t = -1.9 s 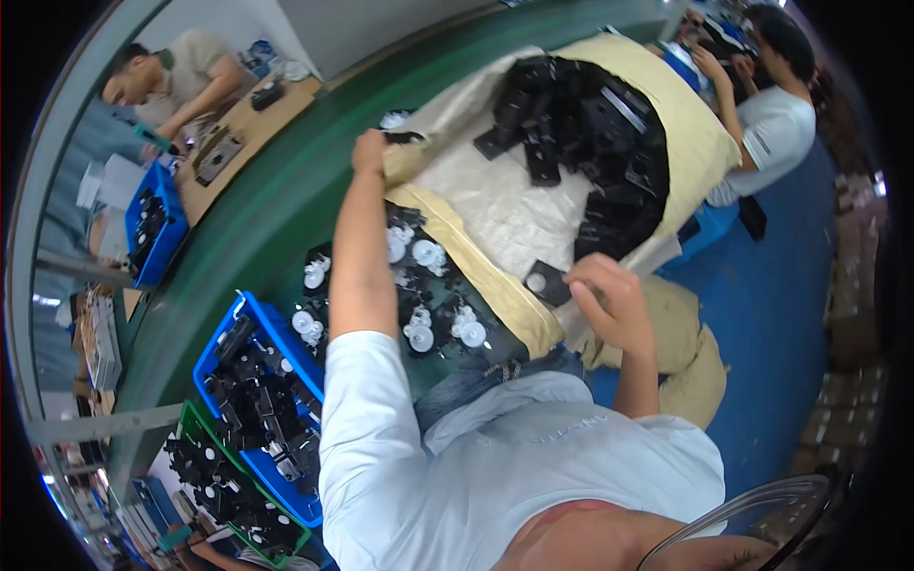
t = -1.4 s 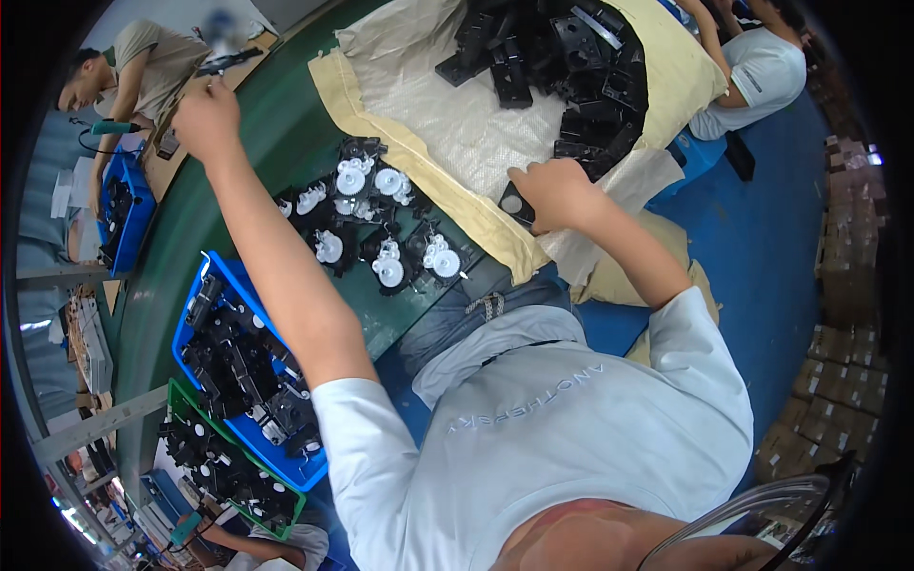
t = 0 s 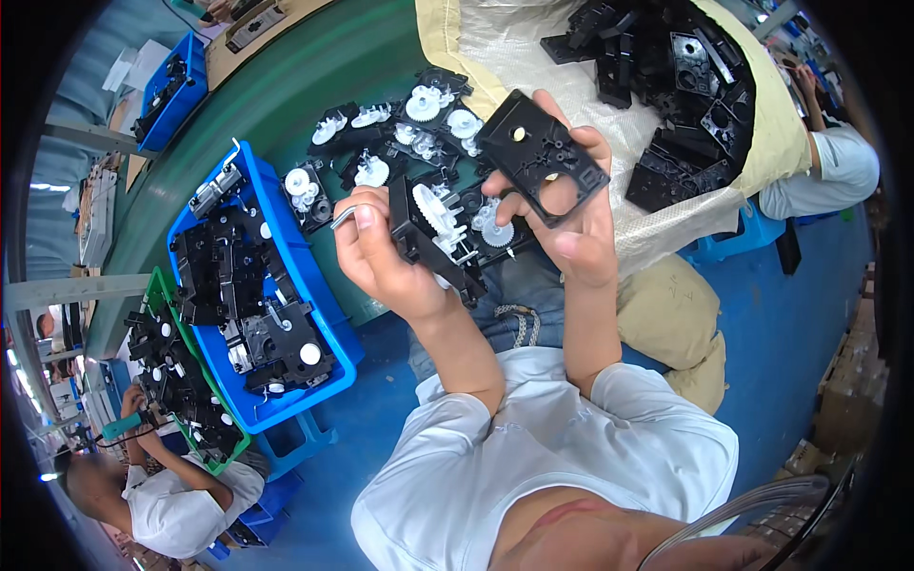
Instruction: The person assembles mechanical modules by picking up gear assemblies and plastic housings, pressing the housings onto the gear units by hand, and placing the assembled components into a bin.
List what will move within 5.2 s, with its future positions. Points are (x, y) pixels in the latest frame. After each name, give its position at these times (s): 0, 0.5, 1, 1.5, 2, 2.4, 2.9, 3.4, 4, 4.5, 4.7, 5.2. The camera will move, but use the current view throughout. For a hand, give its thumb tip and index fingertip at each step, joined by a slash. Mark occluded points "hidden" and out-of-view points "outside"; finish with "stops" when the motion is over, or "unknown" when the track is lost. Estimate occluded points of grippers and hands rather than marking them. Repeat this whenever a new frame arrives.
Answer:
black gear unit with white gears and metal crank: (433, 233) (442, 224) (453, 222) (466, 215) (455, 201) (424, 222) (132, 256) hidden hidden hidden hidden hidden
black plastic housing cover: (541, 157) (491, 193) (492, 198) (501, 195) (489, 213) (440, 201) (145, 249) hidden hidden hidden hidden hidden
black gear unit with white gears and metal crank: (431, 210) (431, 210) (431, 210) (431, 210) (431, 210) (431, 210) (431, 210) (431, 210) (431, 210) (410, 225) (412, 244) (468, 223)
black plastic housing cover: hidden hidden hidden hidden hidden hidden hidden hidden (660, 181) (644, 192) (643, 192) (554, 147)
left hand: (357, 215)/(383, 211) (371, 203)/(389, 197) (383, 196)/(402, 190) (403, 187)/(417, 181) (427, 187)/(433, 168) (475, 250)/(398, 192) (148, 274)/(136, 274) (171, 254)/(161, 263) (440, 254)/(434, 267) (406, 280)/(403, 276) (393, 293)/(393, 289) (372, 193)/(398, 199)
right hand: (548, 230)/(562, 132) (515, 238)/(509, 170) (510, 248)/(493, 182) (530, 229)/(503, 177) (525, 228)/(474, 175) (581, 258)/(520, 180) (538, 266)/(484, 240) (603, 202)/(585, 181) (687, 152)/(684, 134) (667, 188)/(663, 175) (669, 188)/(663, 180) (585, 129)/(541, 109)

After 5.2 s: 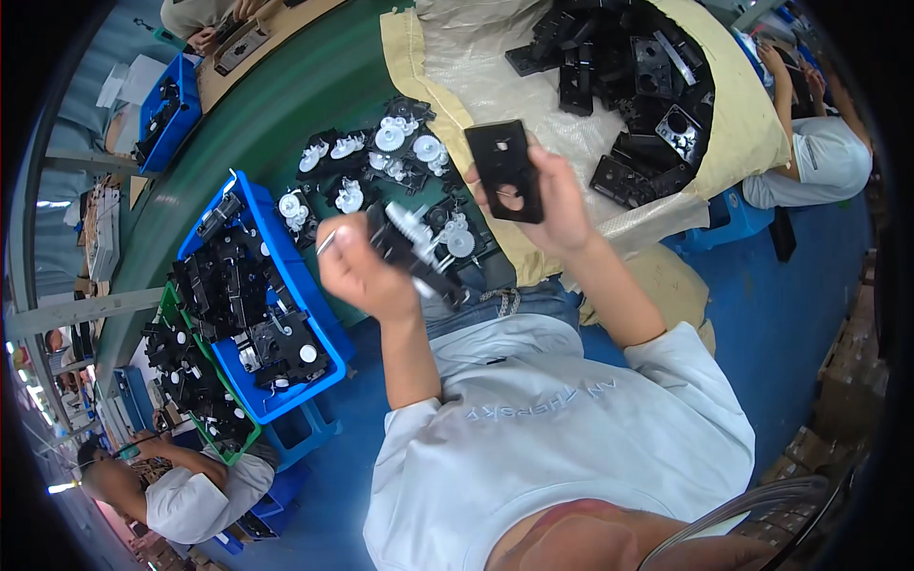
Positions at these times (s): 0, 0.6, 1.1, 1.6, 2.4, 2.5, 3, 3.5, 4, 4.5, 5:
black gear unit with white gears and metal crank: (417, 254) (442, 222) (431, 229) (434, 235) (370, 248) (335, 283) (235, 370) hidden hidden hidden hidden
black plastic housing cover: (504, 171) (480, 204) (470, 209) (463, 212) (406, 227) (365, 255) (247, 352) hidden hidden hidden hidden
black gear unit with white gears and metal crank: hidden hidden hidden hidden (315, 79) (315, 79) (315, 79) (315, 79) (333, 42) (335, 10) (413, 247)
black plastic housing cover: hidden hidden hidden hidden hidden hidden hidden (623, 175) (619, 174) (582, 157) (536, 179)
left hand: (344, 231)/(367, 232) (383, 188)/(406, 199) (377, 196)/(398, 201) (384, 202)/(402, 212) (390, 254)/(373, 240) (389, 281)/(358, 267) (245, 357)/(242, 374) (272, 109)/(263, 114) (305, 81)/(299, 85) (304, 25)/(300, 36) (349, 217)/(373, 221)
right hand: (528, 155)/(492, 137) (483, 185)/(462, 160) (472, 192)/(453, 168) (466, 195)/(445, 180) (424, 243)/(395, 197) (419, 270)/(371, 216) (442, 268)/(409, 258) (508, 210)/(489, 201) (627, 183)/(625, 164) (591, 165)/(589, 153) (570, 152)/(520, 145)

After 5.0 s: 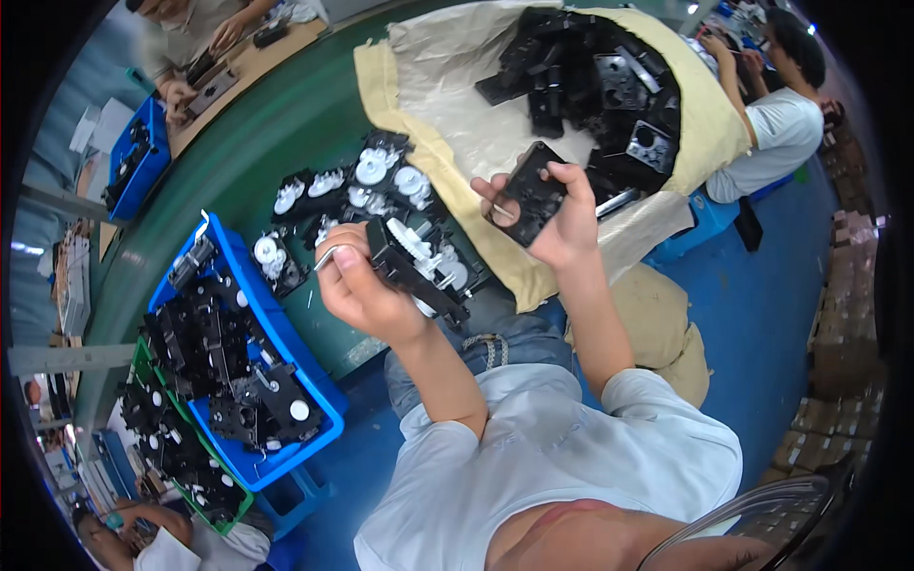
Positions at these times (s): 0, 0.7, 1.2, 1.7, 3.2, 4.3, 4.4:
black gear unit with white gears and metal crank: (418, 268) (443, 269) (444, 272) (444, 272) (426, 247) (220, 454) (223, 456)
black plastic housing cover: (530, 193) (474, 248) (471, 254) (467, 252) (455, 241) (225, 442) (227, 444)
left hand: (339, 245)/(366, 249) (384, 243)/(404, 247) (391, 239)/(410, 246) (401, 236)/(415, 243) (444, 256)/(403, 218) (245, 449)/(233, 460) (245, 446)/(234, 459)
right hand: (555, 165)/(504, 165) (500, 201)/(457, 189) (491, 204)/(453, 196) (470, 206)/(443, 206) (477, 200)/(433, 191) (369, 334)/(350, 336) (374, 335)/(356, 337)

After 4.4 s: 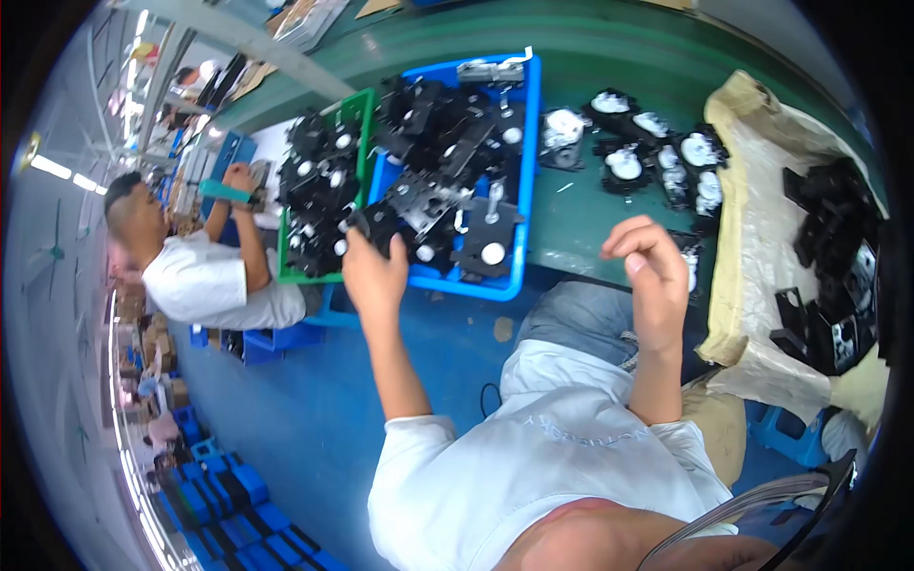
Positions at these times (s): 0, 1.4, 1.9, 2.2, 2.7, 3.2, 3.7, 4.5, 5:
black gear unit with white gears and metal crank: hidden (718, 41) (718, 41) (718, 41) (663, 50) hidden (674, 241) (679, 247) (684, 243)
black plastic housing cover: hidden hidden hidden hidden hidden (812, 274) (777, 293) (704, 254) (702, 248)
left hand: (394, 241)/(370, 241) outside (226, 467)/(263, 527) outside (595, 50)/(584, 46) (672, 20)/(651, 27) (641, 175)/(656, 192) (643, 185)/(653, 203) (651, 185)/(656, 209)

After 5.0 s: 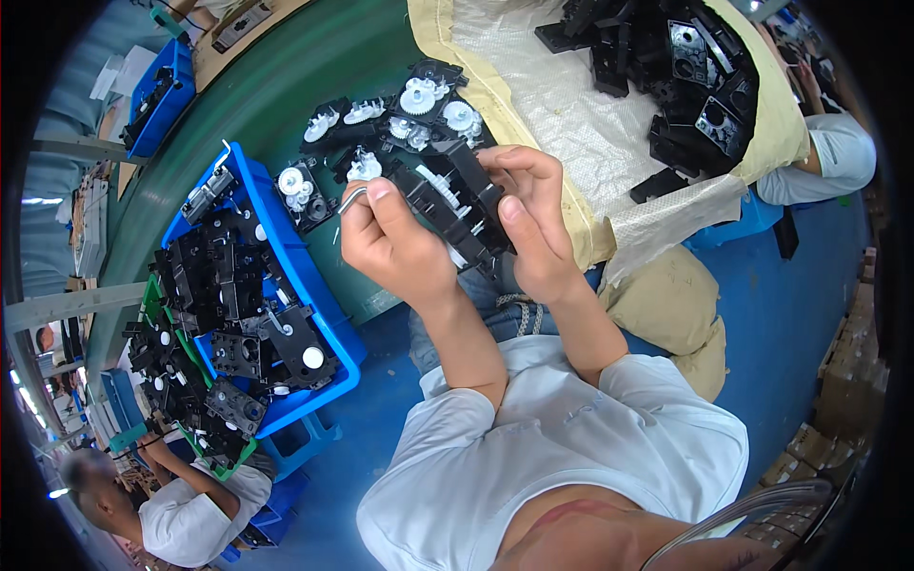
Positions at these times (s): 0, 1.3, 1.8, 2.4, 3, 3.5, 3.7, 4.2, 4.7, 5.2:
black gear unit with white gears and metal crank: (444, 217) (263, 379) (156, 436) (210, 386) (161, 445) hidden hidden hidden hidden hidden
black plastic housing cover: (477, 196) (270, 350) (162, 422) (216, 354) (167, 429) hidden hidden hidden hidden hidden
black gear unit with white gears and metal crank: hidden (233, 102) (233, 102) (233, 102) (233, 102) (233, 102) (233, 102) (243, 92) outside (402, 83)
black plastic housing cover: hidden hidden hidden hidden hidden hidden hidden hidden (724, 96) (581, 188)
left hand: (371, 189)/(400, 202) (301, 372)/(248, 367) (176, 415)/(178, 430) (258, 382)/(209, 386) (175, 428)/(172, 448) (145, 226)/(146, 228) (200, 133)/(206, 133) (281, 83)/(277, 85) outside/(205, 6) (304, 101)/(314, 51)
right hand: (502, 208)/(497, 153) (426, 291)/(366, 232) (425, 233)/(406, 231) (227, 309)/(196, 307) (276, 362)/(255, 361) (412, 313)/(379, 308) (493, 254)/(466, 237) (714, 146)/(718, 121) (699, 116)/(720, 67) (586, 218)/(582, 101)

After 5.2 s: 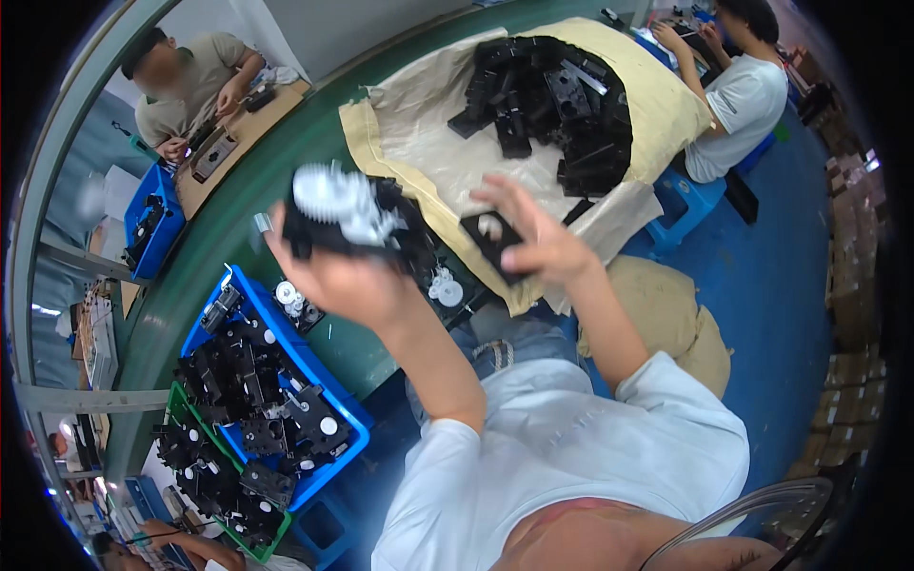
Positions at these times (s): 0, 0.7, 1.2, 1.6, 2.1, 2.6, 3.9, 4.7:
black gear unit with white gears and metal crank: (350, 217) (379, 299) (375, 315) (401, 290) (416, 289) (424, 288) (447, 227) (481, 254)
black plastic housing cover: (498, 246) (478, 306) (466, 299) (461, 260) (454, 269) (453, 274) (480, 227) (515, 247)
black gear unit with white gears and metal crank: hidden hidden hidden hidden hidden (343, 155) (282, 193) (284, 231)
left hand: (297, 233)/(295, 198) (363, 307)/(340, 291) (351, 338)/(329, 305) (354, 286)/(372, 271) (369, 273)/(391, 280) (378, 269)/(398, 275) (255, 207)/(251, 211) (304, 272)/(306, 287)
right hand: (506, 266)/(484, 180) (509, 363)/(460, 247) (459, 357)/(456, 237) (455, 268)/(439, 224) (455, 265)/(426, 256) (449, 272)/(424, 260) (494, 204)/(435, 172) (535, 205)/(465, 196)

